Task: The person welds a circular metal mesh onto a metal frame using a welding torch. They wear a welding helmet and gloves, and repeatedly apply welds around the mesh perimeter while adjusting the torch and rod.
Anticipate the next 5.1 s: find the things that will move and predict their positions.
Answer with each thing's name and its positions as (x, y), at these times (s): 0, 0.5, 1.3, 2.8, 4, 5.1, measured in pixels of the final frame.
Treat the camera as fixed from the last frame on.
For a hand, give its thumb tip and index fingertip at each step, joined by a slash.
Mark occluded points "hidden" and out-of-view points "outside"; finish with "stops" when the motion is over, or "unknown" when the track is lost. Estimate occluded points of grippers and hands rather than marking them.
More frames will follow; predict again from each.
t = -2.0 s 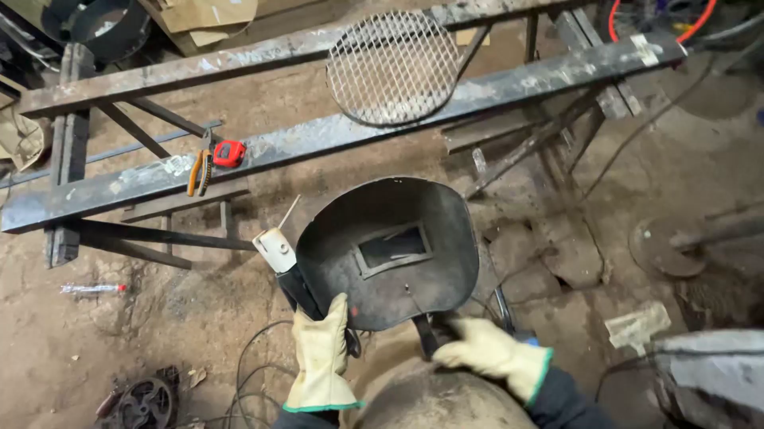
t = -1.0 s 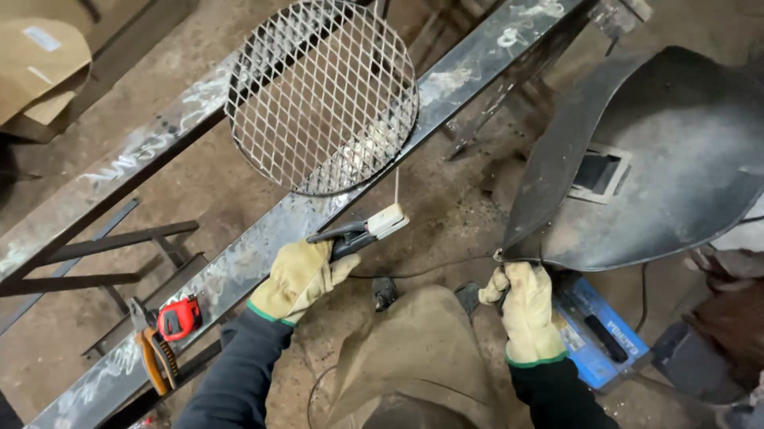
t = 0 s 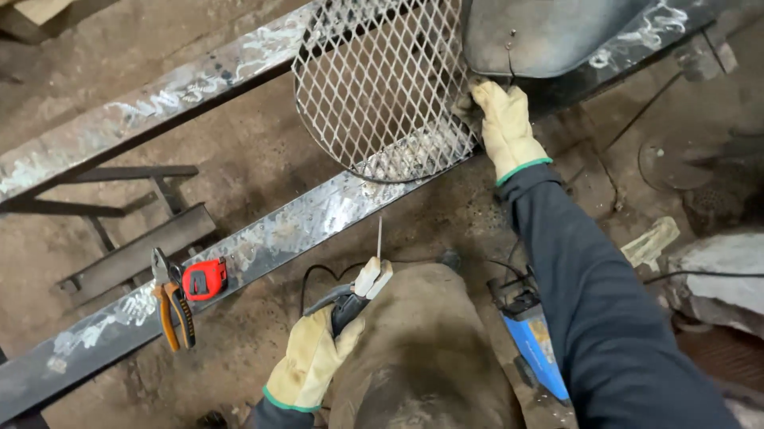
black handheld welding shield: (555, 24) (569, 80) (573, 190) (586, 186) (496, 215) (598, 176)
welding electrode holder with rod: (361, 296) (401, 284) (396, 271) (407, 273) hidden (396, 286)
round metal mesh with ring frame: (392, 83) (323, 201) stops
left hand: (361, 321)/(359, 296) (410, 315)/(392, 300) (412, 300)/(391, 288) (423, 304)/(398, 293) (442, 322)/(426, 295) (413, 315)/(393, 306)
right hand: (475, 89)/(477, 96) (477, 173)/(468, 182) (503, 323)/(491, 323) (522, 325)/(513, 329) (477, 341)/(482, 356) (549, 309)/(535, 326)

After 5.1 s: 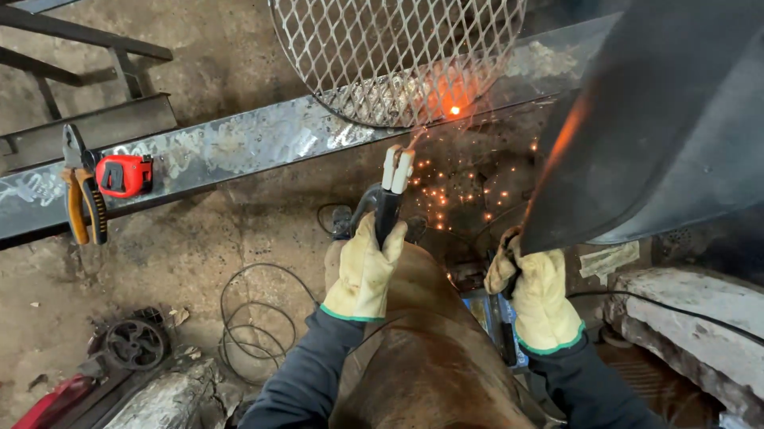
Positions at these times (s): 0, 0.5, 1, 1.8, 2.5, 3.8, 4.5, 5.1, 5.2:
black handheld welding shield: (663, 125) (518, 144) (520, 139) (643, 115) (497, 146) (649, 105) (491, 139) (484, 132) (519, 120)
welding electrode holder with rod: (390, 193) hidden hidden (384, 198) hidden (391, 192) (375, 212) (362, 228) (360, 230)
left hand: (402, 226)/(381, 213) (389, 229)/(396, 219) (396, 256)/(391, 230) (394, 228)/(381, 219) (398, 233)/(382, 215) (402, 226)/(384, 214) (372, 219)/(383, 214) (371, 227)/(378, 224) (372, 228)/(378, 225)
right hand: (544, 253)/(523, 266) (469, 291)/(467, 288) (470, 281)/(468, 284) (529, 244)/(511, 241) (507, 285)/(482, 278) (526, 244)/(510, 251) (460, 271)/(461, 275) (458, 273)/(465, 286) (467, 273)/(470, 284)

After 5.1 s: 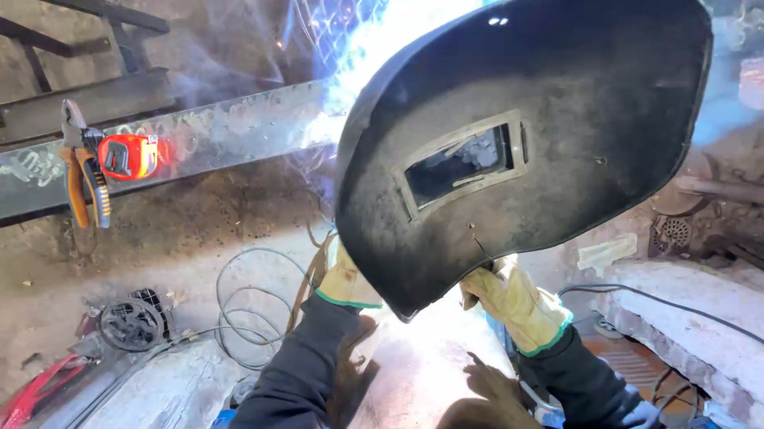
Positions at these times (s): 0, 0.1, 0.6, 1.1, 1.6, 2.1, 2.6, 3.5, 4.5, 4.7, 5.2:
black handheld welding shield: (516, 137) (554, 132) (696, 132) (713, 115) outside outside outside outside outside outside (562, 12)
welding electrode holder with rod: (370, 213) (367, 216) (391, 188) (404, 183) (393, 199) (424, 195) (428, 186) (437, 142) (439, 143) (442, 143) (443, 186)
round metal mesh with ring frame: (388, 14) (388, 14) (388, 14) (388, 14) (586, 22) (566, 3) outside stops
left hand: (380, 215)/(386, 213) (381, 216)/(386, 214) (400, 224)/(383, 209) (408, 214)/(399, 200) (402, 235)/(379, 221) (441, 229)/(412, 212) (450, 222)/(424, 215) (458, 185)/(426, 168) (460, 188)/(432, 179) (464, 186)/(443, 178) (469, 197)/(452, 175)
right hand: (464, 276)/(467, 289) (472, 277)/(472, 288) (547, 250)/(533, 245) (549, 233)/(551, 248) (509, 27)/(508, 47) (481, 41)/(485, 51) (551, 61)/(562, 82) (581, 163)/(596, 181) (604, 147)/(602, 158) (622, 132)/(602, 132) (582, 185)/(585, 197)

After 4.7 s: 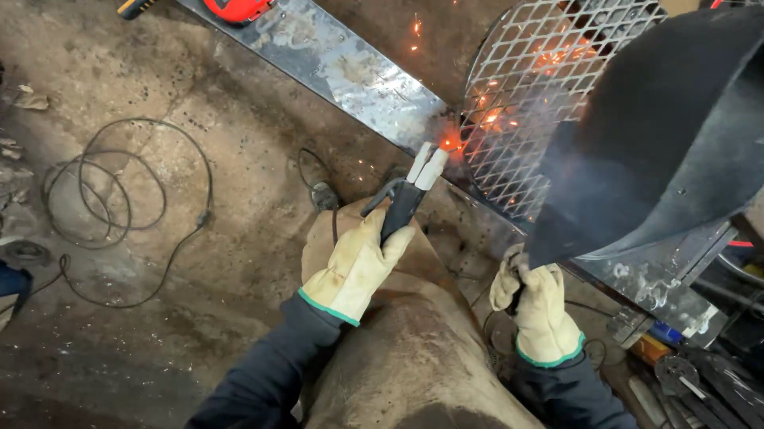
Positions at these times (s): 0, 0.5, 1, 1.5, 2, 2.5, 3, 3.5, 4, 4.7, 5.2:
black handheld welding shield: (668, 137) (537, 168) (573, 162) (684, 141) (615, 132) (537, 149) (636, 126) (649, 131) (534, 151) (574, 144) (645, 131)
welding electrode holder with rod: (415, 187) (387, 221) (398, 201) (410, 180) (411, 173) (411, 170) (410, 168) (412, 168) (407, 171) (401, 175) (406, 172)
left hand: (409, 231)/(394, 213) (400, 243)/(399, 217) (406, 229)/(396, 215) (406, 224)/(391, 209) (407, 219)/(385, 199) (394, 223)/(399, 203) (407, 217)/(391, 208) (407, 215)/(387, 206) (388, 211)/(389, 201) (401, 208)/(376, 184) (404, 217)/(381, 204)
right hand: (527, 267)/(513, 260) (478, 288)/(473, 299) (485, 283)/(481, 291) (562, 258)/(537, 251) (505, 273)/(502, 286) (480, 274)/(484, 294) (512, 264)/(514, 279) (517, 269)/(501, 261) (477, 284)/(475, 290) (491, 275)/(489, 288) (520, 255)/(503, 255)

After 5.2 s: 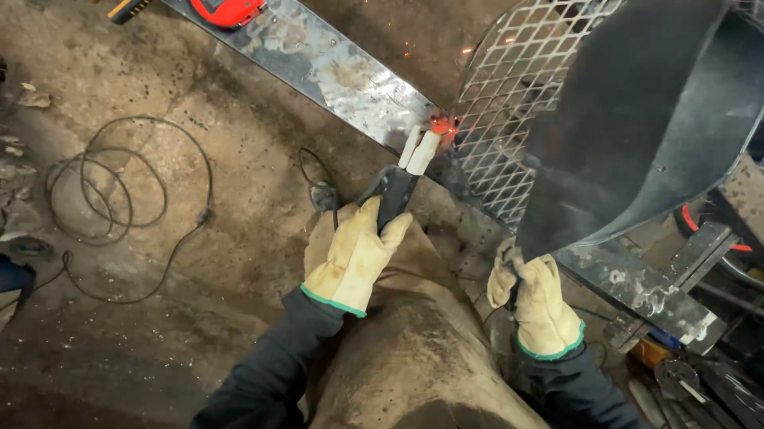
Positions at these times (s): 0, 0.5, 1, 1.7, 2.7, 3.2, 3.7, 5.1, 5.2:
black handheld welding shield: (645, 125) (533, 147) (531, 146) (671, 143) (602, 199) (530, 204) (662, 207) (537, 189) (540, 193)
welding electrode holder with rod: (406, 173) (385, 210) (384, 212) (397, 171) (414, 183) (408, 182) (401, 181) (378, 213) (382, 212)
left hand: (405, 218)/(382, 206) (403, 219)/(386, 201) (389, 214)/(396, 215) (393, 215)/(378, 205) (398, 224)/(386, 210) (384, 234)/(385, 217) (391, 222)/(379, 207) (398, 235)/(399, 218) (402, 230)/(399, 212)
right hand: (522, 253)/(505, 254) (483, 284)/(476, 299) (476, 285)/(472, 292) (538, 255)/(522, 255) (475, 304)/(468, 309) (447, 305)/(441, 318) (513, 293)/(497, 284) (454, 318)/(446, 308) (453, 318)/(443, 308)

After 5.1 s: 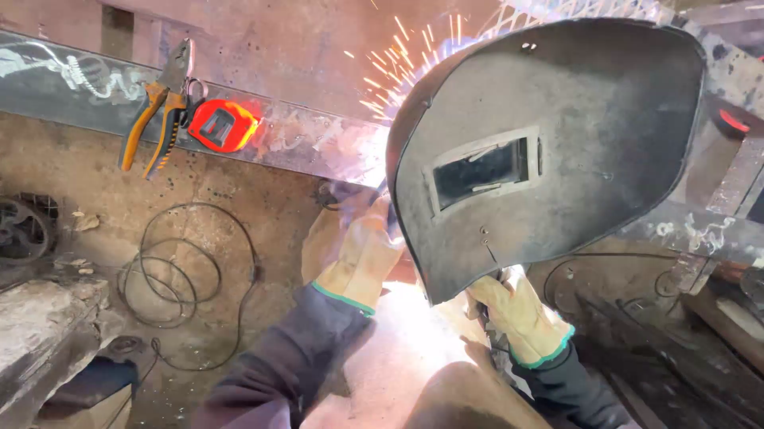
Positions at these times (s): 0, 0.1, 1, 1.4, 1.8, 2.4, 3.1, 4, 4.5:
black handheld welding shield: (540, 149) (544, 152) (664, 135) (648, 142) (655, 143) (655, 67) (614, 20) (589, 36) (600, 116)
welding electrode holder with rod: (388, 209) (391, 210) (405, 176) (409, 179) (395, 176) (357, 89) (340, 108) (330, 67) (345, 72)
round metal mesh with ring frame: (549, 12) (549, 12) (549, 12) (549, 12) (549, 12) (549, 12) (494, 130) (479, 108) (470, 115)
left hand: (413, 226)/(410, 207) (415, 222)/(407, 205) (408, 220)/(393, 213) (411, 224)/(397, 220) (399, 222)/(388, 218) (354, 154)/(345, 162) (325, 150)/(315, 152) (313, 109)/(305, 121) (320, 114)/(311, 100)
right hand: (485, 297)/(475, 287) (484, 296)/(472, 288) (540, 259)/(512, 257) (527, 259)/(507, 265) (542, 256)/(523, 261) (515, 192)/(499, 201) (458, 76)/(450, 84) (445, 85)/(431, 99) (475, 160)/(463, 166)

